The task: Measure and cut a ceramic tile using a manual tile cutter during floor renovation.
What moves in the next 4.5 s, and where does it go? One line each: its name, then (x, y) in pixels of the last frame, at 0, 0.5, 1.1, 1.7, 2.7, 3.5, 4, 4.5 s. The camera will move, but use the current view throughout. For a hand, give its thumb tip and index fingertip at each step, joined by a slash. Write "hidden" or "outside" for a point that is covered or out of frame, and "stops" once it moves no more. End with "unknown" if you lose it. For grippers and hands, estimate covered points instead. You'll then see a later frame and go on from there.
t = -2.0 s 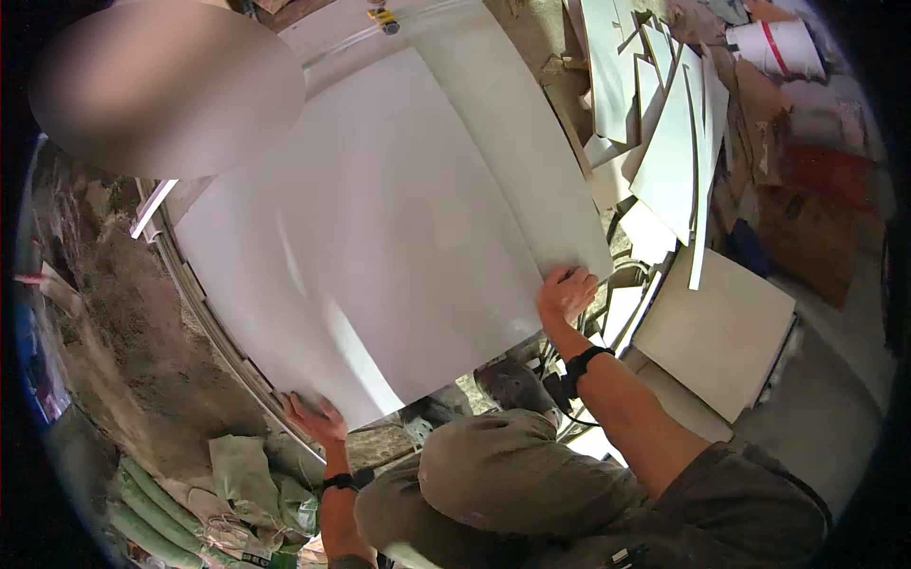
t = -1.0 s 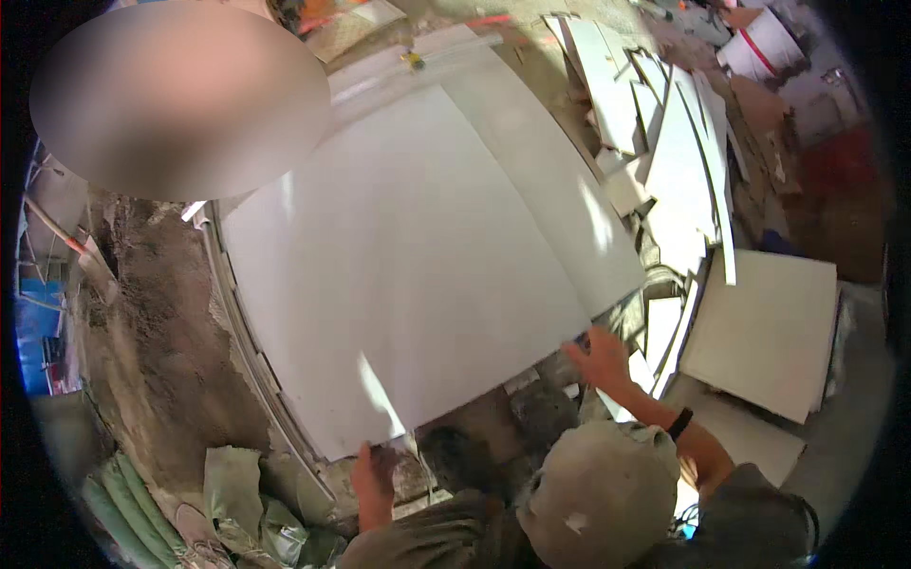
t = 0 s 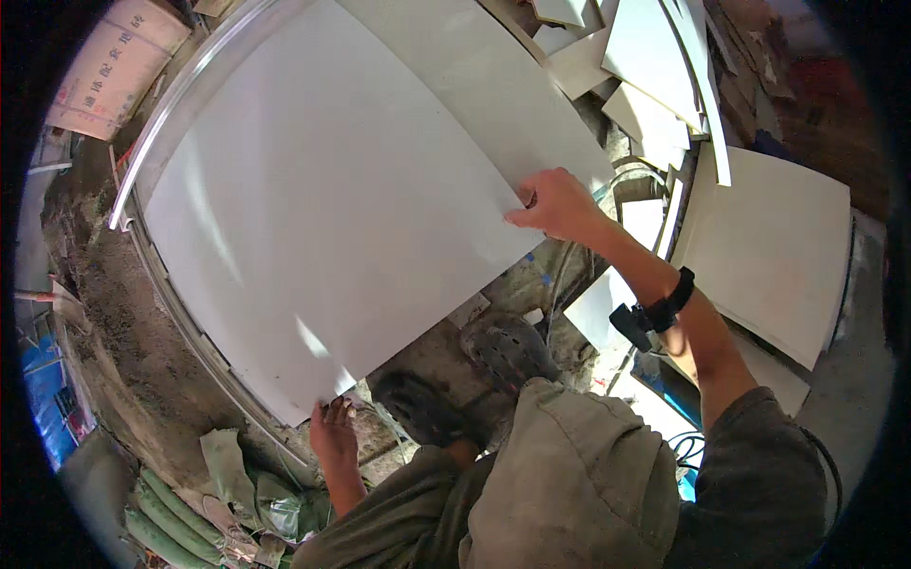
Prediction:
large white ceramic tile: (322, 199) (325, 204) (326, 202) (334, 206) (329, 209) (328, 205) (323, 207) (297, 213)
left hand: (314, 404)/(324, 396) (312, 403)/(325, 396) (311, 406)/(324, 398) (303, 409)/(317, 403) (293, 413)/(303, 401) (291, 410)/(300, 396) (290, 417)/(305, 414) (258, 368)/(245, 369)
right hand: (514, 218)/(535, 206) (513, 222)/(531, 204) (517, 220)/(529, 203) (535, 199)/(541, 199) (532, 265)/(524, 265) (534, 252)/(530, 259) (532, 243)/(535, 248) (542, 169)/(559, 172)

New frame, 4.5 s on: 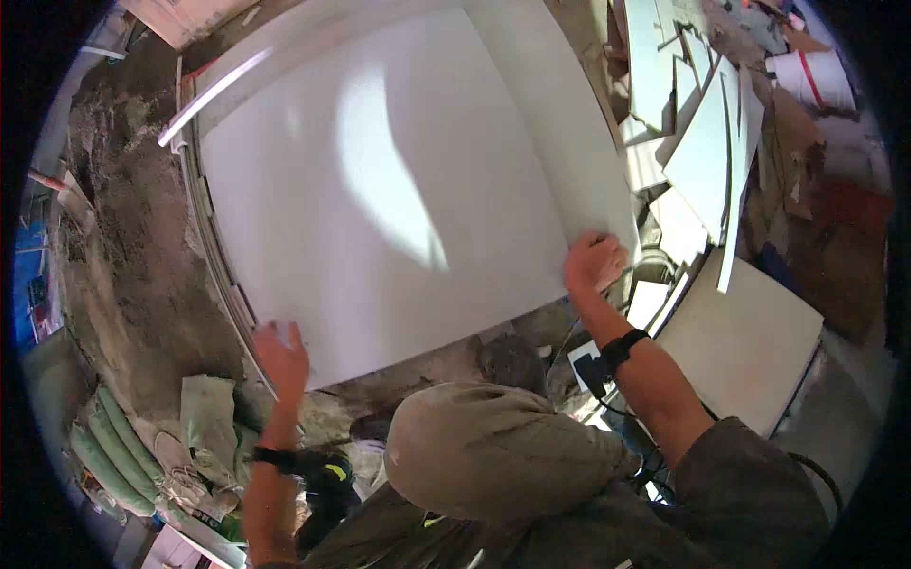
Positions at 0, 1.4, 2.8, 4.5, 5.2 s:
large white ceramic tile: (382, 199) (383, 175) (377, 196) (380, 190) (376, 181)
left hand: (290, 328)/(274, 324) (316, 348)/(284, 344) (326, 365)/(333, 367) (282, 298)/(249, 315) (337, 177)/(290, 170)
right hand: (595, 233)/(606, 239) (599, 242)/(612, 252) (589, 292)/(596, 292) (560, 162)/(553, 150) outside

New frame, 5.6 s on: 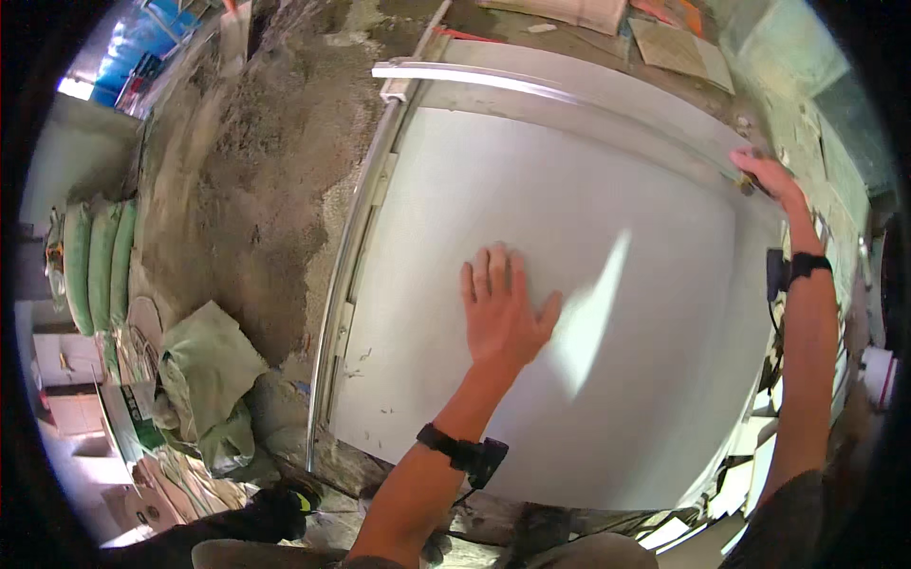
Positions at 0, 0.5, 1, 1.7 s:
tile cutter's metal rail with yellow cutting head: (605, 110) (598, 140) (615, 138) (590, 133)
left hand: (553, 294)/(513, 254) (538, 290)/(504, 250) (542, 285)/(512, 247) (373, 90)/(352, 91)
right hand: (736, 155)/(735, 157) (734, 192)/(731, 185) (742, 187)/(736, 187) (734, 179)/(739, 173)

